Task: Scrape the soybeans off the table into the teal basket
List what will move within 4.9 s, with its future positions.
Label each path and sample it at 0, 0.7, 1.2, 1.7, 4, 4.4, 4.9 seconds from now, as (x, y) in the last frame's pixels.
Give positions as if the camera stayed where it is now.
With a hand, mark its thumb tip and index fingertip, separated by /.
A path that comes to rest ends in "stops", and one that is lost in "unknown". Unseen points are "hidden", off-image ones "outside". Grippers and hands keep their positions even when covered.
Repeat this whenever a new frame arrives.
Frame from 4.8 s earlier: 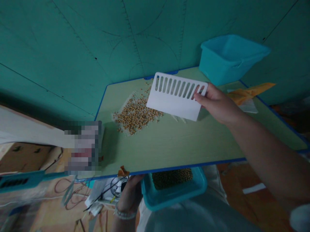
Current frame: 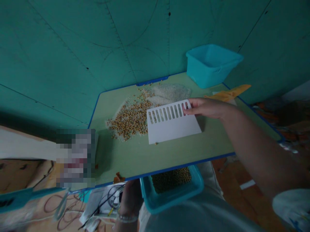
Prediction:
white slotted plastic scraper: (173, 122) (165, 119) (164, 114) (162, 120) (162, 117) (160, 122) (160, 127)
right hand: (184, 114)/(179, 110) (177, 108)/(175, 106) (175, 105)/(175, 105) (173, 110)/(175, 110) (174, 113)/(173, 109) (173, 116)/(172, 112) (173, 122)/(172, 117)

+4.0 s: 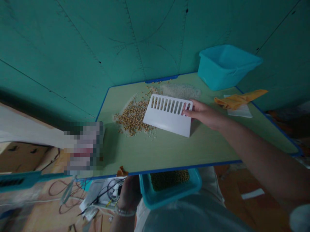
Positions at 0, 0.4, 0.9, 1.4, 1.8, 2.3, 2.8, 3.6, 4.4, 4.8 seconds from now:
white slotted plastic scraper: (169, 115) (167, 120) (167, 126) (167, 131) (167, 134) (167, 139) (168, 144) (170, 147) (171, 148) (166, 138)
teal basket with beans: (170, 185) (170, 185) (168, 185) (169, 184) (170, 184) (169, 184) (170, 184) (177, 183) (170, 185) (161, 184)
yellow soybeans: (134, 116) (134, 116) (135, 116) (137, 114) (138, 114) (139, 114) (139, 114) (140, 114) (141, 114) (139, 115)
left hand: (137, 172)/(140, 167) (138, 174)/(141, 168) (137, 173)/(139, 169) (137, 173)/(139, 167) (138, 173)/(140, 167) (137, 173)/(140, 166) (138, 172)/(142, 166) (141, 167)/(145, 159) (138, 172)/(141, 166) (131, 175)/(131, 172)
right hand: (182, 113)/(182, 108) (181, 116)/(180, 112) (181, 121)/(180, 116) (181, 125)/(178, 120) (180, 127)/(178, 123) (181, 131)/(180, 127) (181, 134)/(181, 130) (186, 142)/(184, 136) (187, 144)/(183, 140) (182, 130)/(181, 129)

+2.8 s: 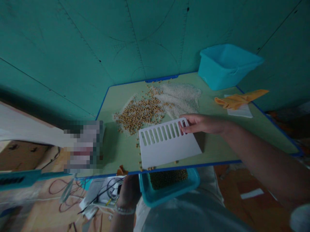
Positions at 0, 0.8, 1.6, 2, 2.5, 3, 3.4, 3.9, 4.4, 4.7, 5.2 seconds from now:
white slotted plastic scraper: (169, 143) (170, 147) (171, 148) (166, 137) (166, 142) (167, 136) (174, 127) (176, 134) (176, 132) (176, 136) (174, 127)
teal basket with beans: (170, 184) (177, 182) (170, 185) (160, 183) (162, 183) (163, 183) (164, 183) (164, 183) (165, 182) (165, 182) (168, 183)
left hand: (138, 171)/(142, 166) (141, 166)/(144, 158) (138, 171)/(141, 165) (131, 174)/(131, 171) (131, 174)/(132, 169) (133, 173)/(134, 165) (133, 172)/(134, 166) (134, 171)/(136, 166) (135, 171)/(137, 165) (137, 171)/(138, 166) (138, 171)/(140, 164)
right hand: (182, 134)/(181, 130) (186, 142)/(184, 136) (187, 143)/(184, 139) (182, 130)/(181, 129) (180, 134)/(180, 133) (181, 123)/(182, 125) (186, 111)/(186, 116) (186, 116)/(189, 122) (187, 115)/(188, 120) (186, 117)/(190, 124) (189, 110)/(188, 111)

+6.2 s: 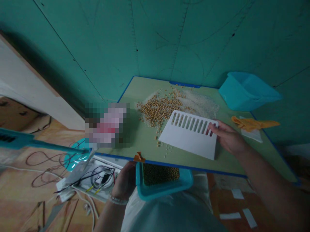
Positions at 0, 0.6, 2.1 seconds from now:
white slotted plastic scraper: (190, 134) (183, 132) (178, 150)
right hand: (209, 126)/(207, 127) (201, 124)/(199, 128) (199, 141)/(196, 144)

